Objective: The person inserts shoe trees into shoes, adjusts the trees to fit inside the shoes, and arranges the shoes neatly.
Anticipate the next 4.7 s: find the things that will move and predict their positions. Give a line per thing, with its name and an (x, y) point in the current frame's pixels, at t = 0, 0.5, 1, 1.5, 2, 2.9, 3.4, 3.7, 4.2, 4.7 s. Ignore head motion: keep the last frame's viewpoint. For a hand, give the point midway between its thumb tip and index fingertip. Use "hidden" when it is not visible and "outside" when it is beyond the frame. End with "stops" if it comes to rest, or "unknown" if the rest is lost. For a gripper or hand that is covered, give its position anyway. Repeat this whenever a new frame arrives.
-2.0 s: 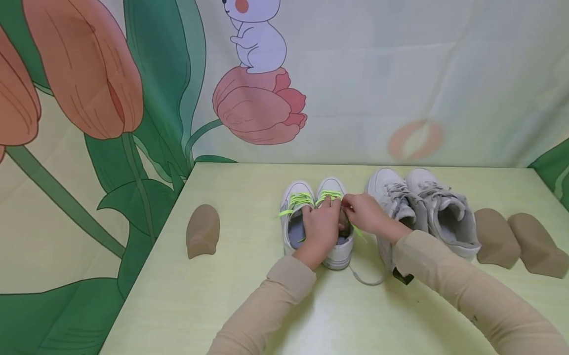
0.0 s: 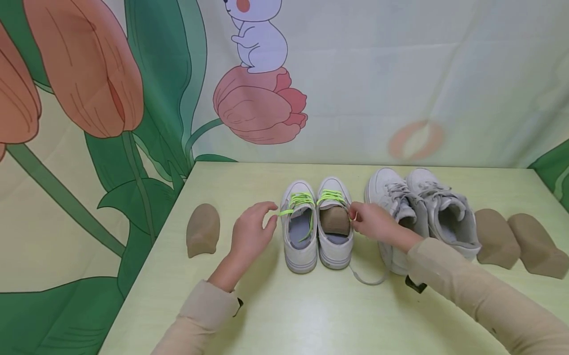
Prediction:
left hand: (270, 208) (246, 207) (227, 212) (218, 216) (216, 219) (225, 216) (223, 217) (221, 219) (216, 220) (214, 220)
right hand: (340, 217) (342, 217) (342, 216) (324, 201) (318, 202) (317, 210) stops

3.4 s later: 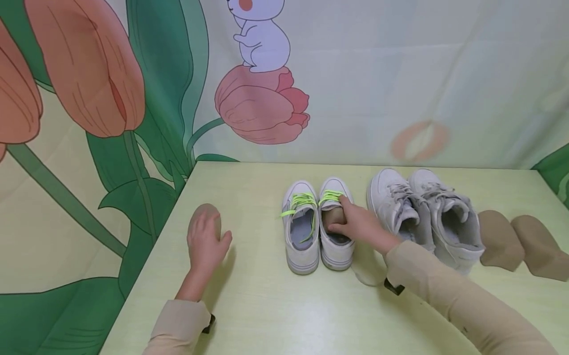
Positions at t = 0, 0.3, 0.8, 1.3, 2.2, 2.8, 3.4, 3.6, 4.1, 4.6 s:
left hand: (224, 218) (222, 219) (217, 220) (215, 220) (214, 224) stops
right hand: (322, 207) (321, 209) (321, 208) (322, 208) (322, 209) (321, 209) (322, 208) (322, 207) (318, 201) (306, 202)

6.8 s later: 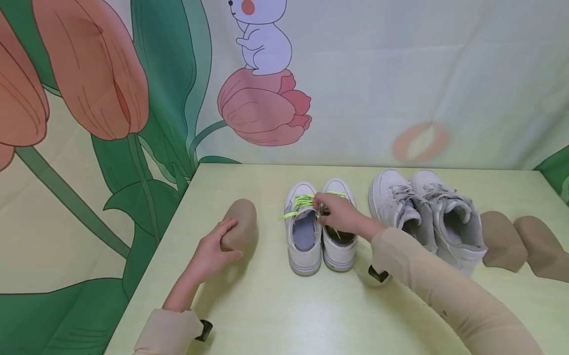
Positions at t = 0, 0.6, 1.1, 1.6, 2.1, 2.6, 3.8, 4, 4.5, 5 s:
brown shoe tree: (238, 226) (257, 225) (276, 230) (287, 239) (293, 245) (295, 244) (305, 239) stops
left hand: (238, 229) (252, 228) (267, 232) (276, 240) (281, 245) (284, 243) (294, 233) (295, 233) (295, 239) (295, 239)

